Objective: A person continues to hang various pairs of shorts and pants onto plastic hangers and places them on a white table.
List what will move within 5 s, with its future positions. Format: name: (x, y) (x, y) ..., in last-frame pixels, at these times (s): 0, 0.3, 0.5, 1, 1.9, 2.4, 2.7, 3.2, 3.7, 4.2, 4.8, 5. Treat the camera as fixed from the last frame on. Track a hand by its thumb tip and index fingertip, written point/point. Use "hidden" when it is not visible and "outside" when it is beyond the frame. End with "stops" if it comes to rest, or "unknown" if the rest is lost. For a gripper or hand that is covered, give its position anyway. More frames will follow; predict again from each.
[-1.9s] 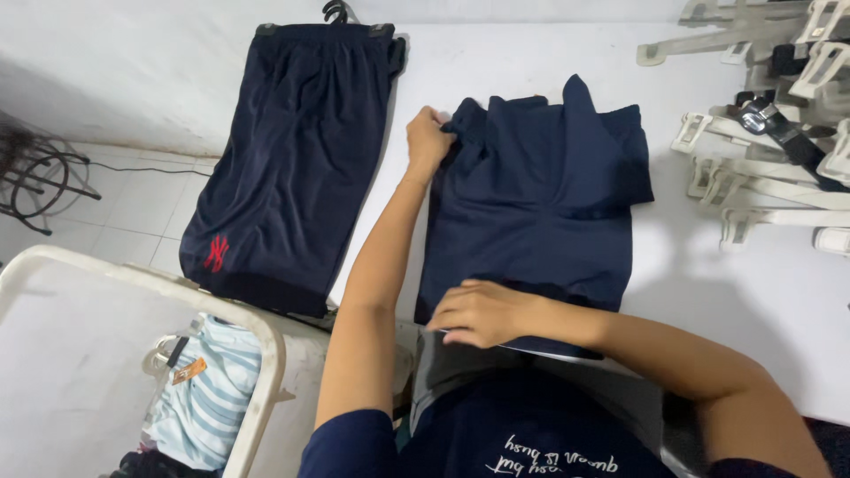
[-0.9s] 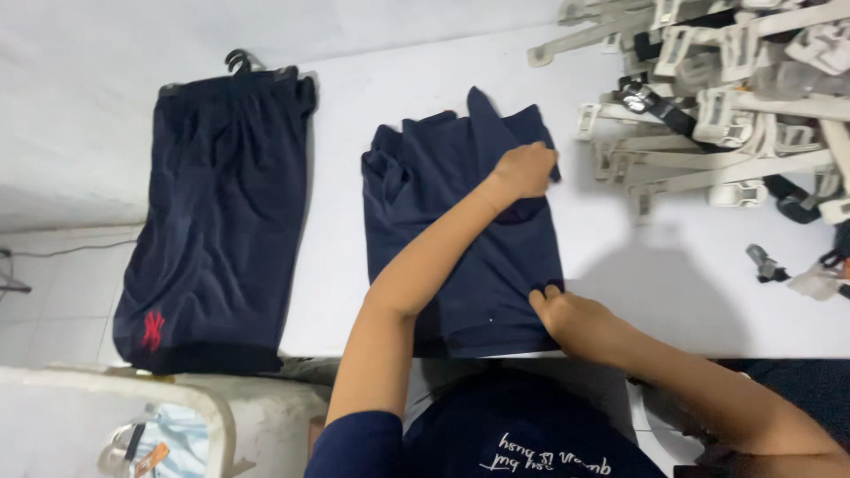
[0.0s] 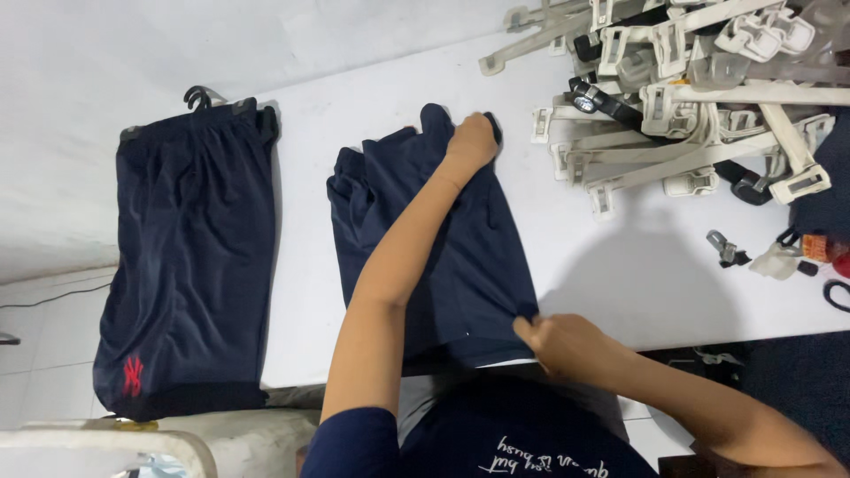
plain navy shorts: (436, 246) (439, 246) (446, 245) (435, 242) (428, 257) (419, 250) (417, 248) (419, 252) (425, 252) (426, 249) stops
left hand: (483, 136)/(480, 131) (413, 104)/(397, 98) (395, 133)/(377, 138) (380, 153)/(361, 146) (379, 361)/(358, 369) (370, 371)/(351, 384) (325, 370)/(329, 385) (330, 354)/(332, 362) (509, 368)/(494, 328) (527, 355)/(509, 343) (335, 166)/(333, 177) (325, 166)/(320, 172)
right hand: (535, 353)/(523, 324) (517, 224)/(516, 217) (456, 127)/(475, 110) (485, 123)/(481, 117) (349, 173)/(318, 175) (324, 154)/(312, 153) (331, 158)/(314, 138) (492, 118)/(497, 107) (487, 125)/(514, 118) (492, 120)/(501, 113) (349, 314)/(354, 305) (337, 322)/(344, 320)

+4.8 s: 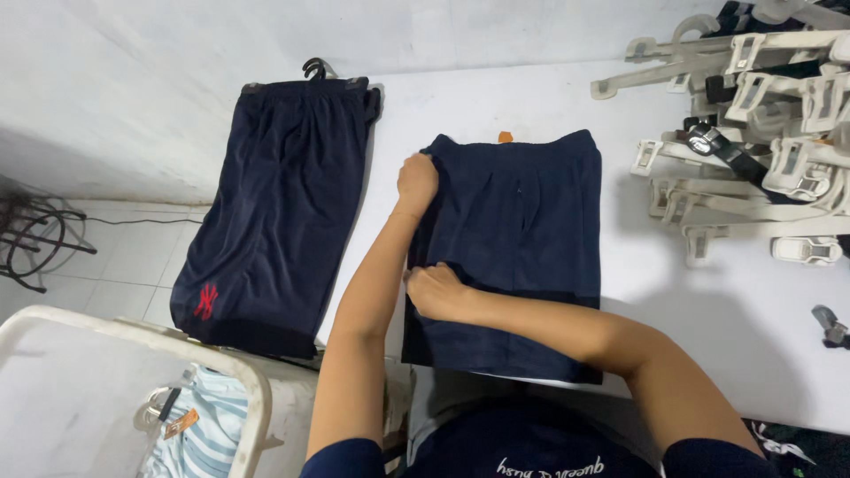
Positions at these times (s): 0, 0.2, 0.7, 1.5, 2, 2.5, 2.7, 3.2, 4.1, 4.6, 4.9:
plain navy shorts: (507, 255) (504, 253) (504, 260) (503, 284) (503, 283) (506, 286) (500, 272) stops
left hand: (427, 157)/(422, 167) (420, 155)/(413, 159) (439, 148)/(433, 146) (429, 257)/(432, 245) (423, 251)/(413, 252) (513, 261)/(519, 231) (627, 247)/(635, 233) outside outside outside outside/(832, 111)
right hand: (412, 296)/(418, 289) (403, 300)/(409, 300) (562, 152)/(583, 148) (592, 248)/(585, 241) (591, 251)/(584, 246) (620, 269)/(606, 250) (680, 246)/(674, 231) outside outside outside outside

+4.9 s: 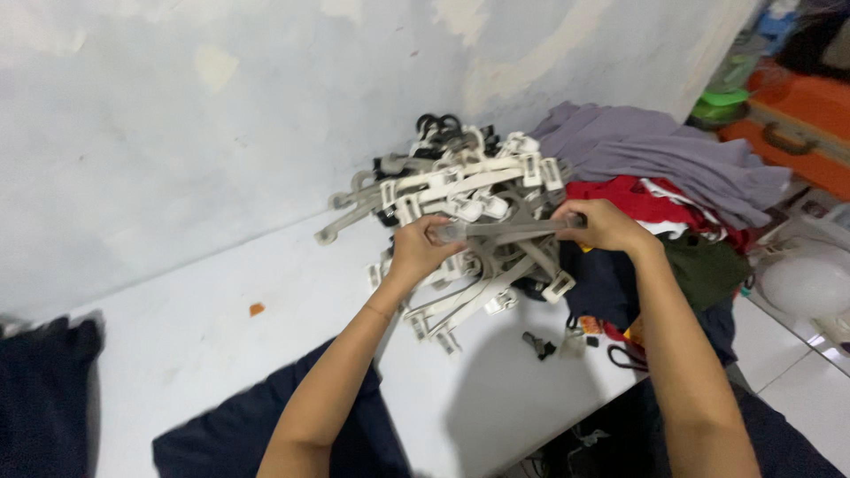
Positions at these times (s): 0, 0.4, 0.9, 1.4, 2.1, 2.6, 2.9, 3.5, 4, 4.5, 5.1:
translucent plastic clip hanger: (509, 228) (506, 232) (532, 228) (533, 236) (502, 252) (296, 368) (248, 411) (193, 437) (254, 395) (219, 421) outside
left hand: (464, 245)/(446, 224) (468, 256)/(459, 223) (490, 240)/(469, 219) (485, 230)/(468, 199) (433, 223)/(448, 219) (207, 372)/(250, 366) (198, 443)/(199, 421) (166, 476)/(185, 420) (233, 445)/(232, 421) (240, 456)/(243, 437) (233, 382)/(253, 367)
right hand: (556, 235)/(552, 218) (556, 234)/(551, 221) (578, 232)/(568, 225) (581, 242)/(569, 237) (545, 250)/(545, 236) (357, 343)/(359, 331) (310, 380)/(315, 362) (181, 431)/(142, 435) (302, 330)/(301, 324) (317, 323)/(244, 325) (274, 378)/(258, 409)

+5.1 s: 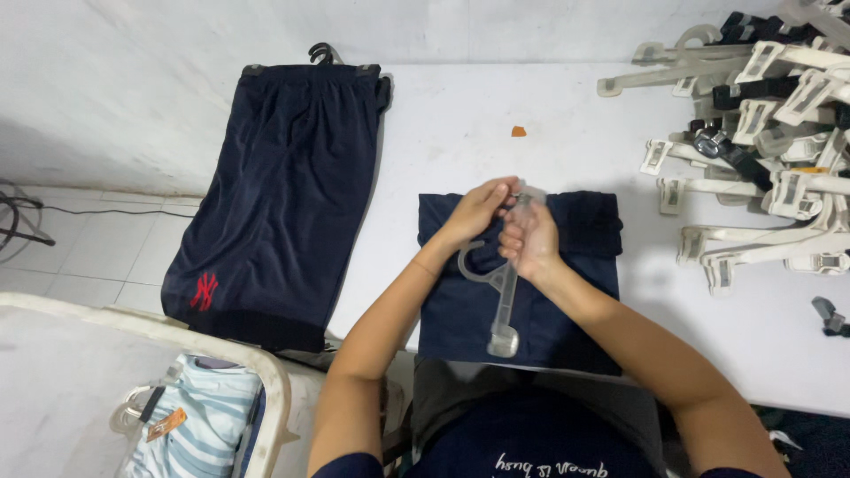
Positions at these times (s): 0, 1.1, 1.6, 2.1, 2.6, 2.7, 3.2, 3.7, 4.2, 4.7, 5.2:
translucent plastic clip hanger: (513, 270) (466, 249) (465, 237) (469, 239) (477, 237) (478, 237) (475, 236) (479, 237) (472, 237) (472, 229) (482, 229)
left hand: (504, 184)/(516, 181) (498, 236)/(499, 221) (530, 241)/(518, 222) (536, 246)/(515, 227) (543, 248)/(521, 224) (541, 248)/(521, 222) (539, 240)/(517, 223) (540, 244)/(518, 220) (538, 240)/(522, 204) (534, 243)/(529, 224) (549, 248)/(535, 212)
right hand: (533, 199)/(508, 217) (531, 215)/(524, 201) (531, 229)/(537, 221) (532, 228)/(538, 220) (552, 219)/(536, 214) (552, 228)/(533, 208) (541, 236)/(537, 210) (541, 238)/(533, 204) (537, 227)/(534, 212) (534, 237)/(550, 238) (532, 251)/(533, 211)

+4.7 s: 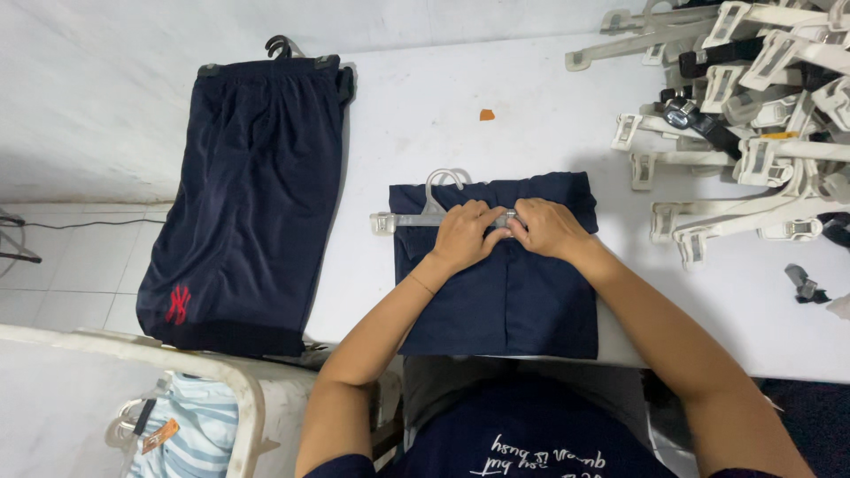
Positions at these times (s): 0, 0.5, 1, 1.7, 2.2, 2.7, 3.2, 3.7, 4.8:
translucent plastic clip hanger: (446, 220) (452, 221) (449, 195) (437, 184) (438, 187) (436, 188) (441, 185) (461, 193) (542, 207)
left hand: (508, 230)/(503, 211) (519, 236)/(502, 201) (375, 181)/(397, 153) (489, 196)/(479, 195) (491, 198)/(477, 198) (490, 199)/(478, 200) (493, 197)/(484, 192) (486, 191)/(477, 182) (477, 234)/(470, 206)
right hand: (510, 223)/(526, 223) (505, 239)/(504, 199) (501, 225)/(504, 190) (501, 217)/(510, 213) (508, 207)/(515, 205) (505, 203)/(503, 187) (496, 226)/(499, 193) (529, 203)/(520, 184) (479, 223)/(492, 215)

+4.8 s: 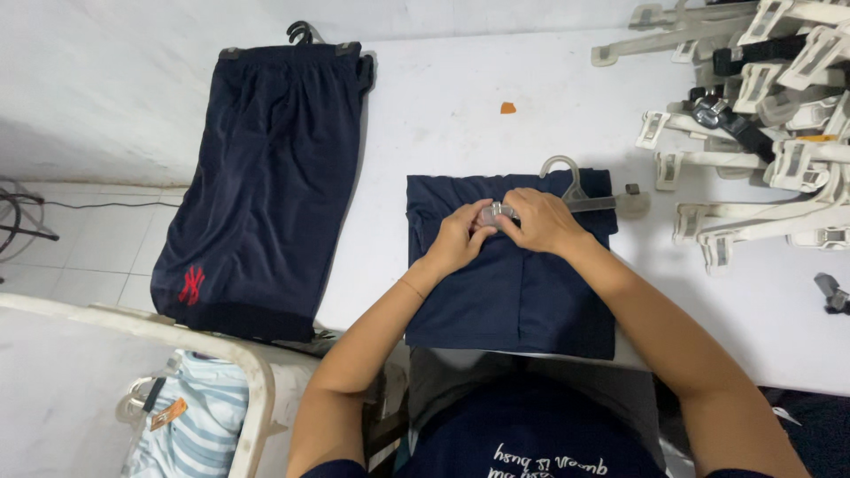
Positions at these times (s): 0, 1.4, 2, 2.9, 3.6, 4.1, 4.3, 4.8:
translucent plastic clip hanger: (564, 206) (566, 207) (562, 208) (531, 183) (507, 160) (505, 178) (502, 190) (501, 190)
left hand: (495, 230)/(490, 202) (493, 225)/(487, 192) (491, 218)/(481, 195) (422, 269)/(440, 236) (416, 191)/(415, 192) (413, 191)/(417, 193) (416, 192)/(421, 193) (426, 198)/(418, 189)
right hand: (499, 219)/(512, 212) (499, 219)/(497, 195) (496, 212)/(492, 196) (456, 200)/(453, 177) (422, 182)/(419, 152) (424, 194)/(421, 164) (425, 198)/(426, 170) (431, 200)/(431, 172)

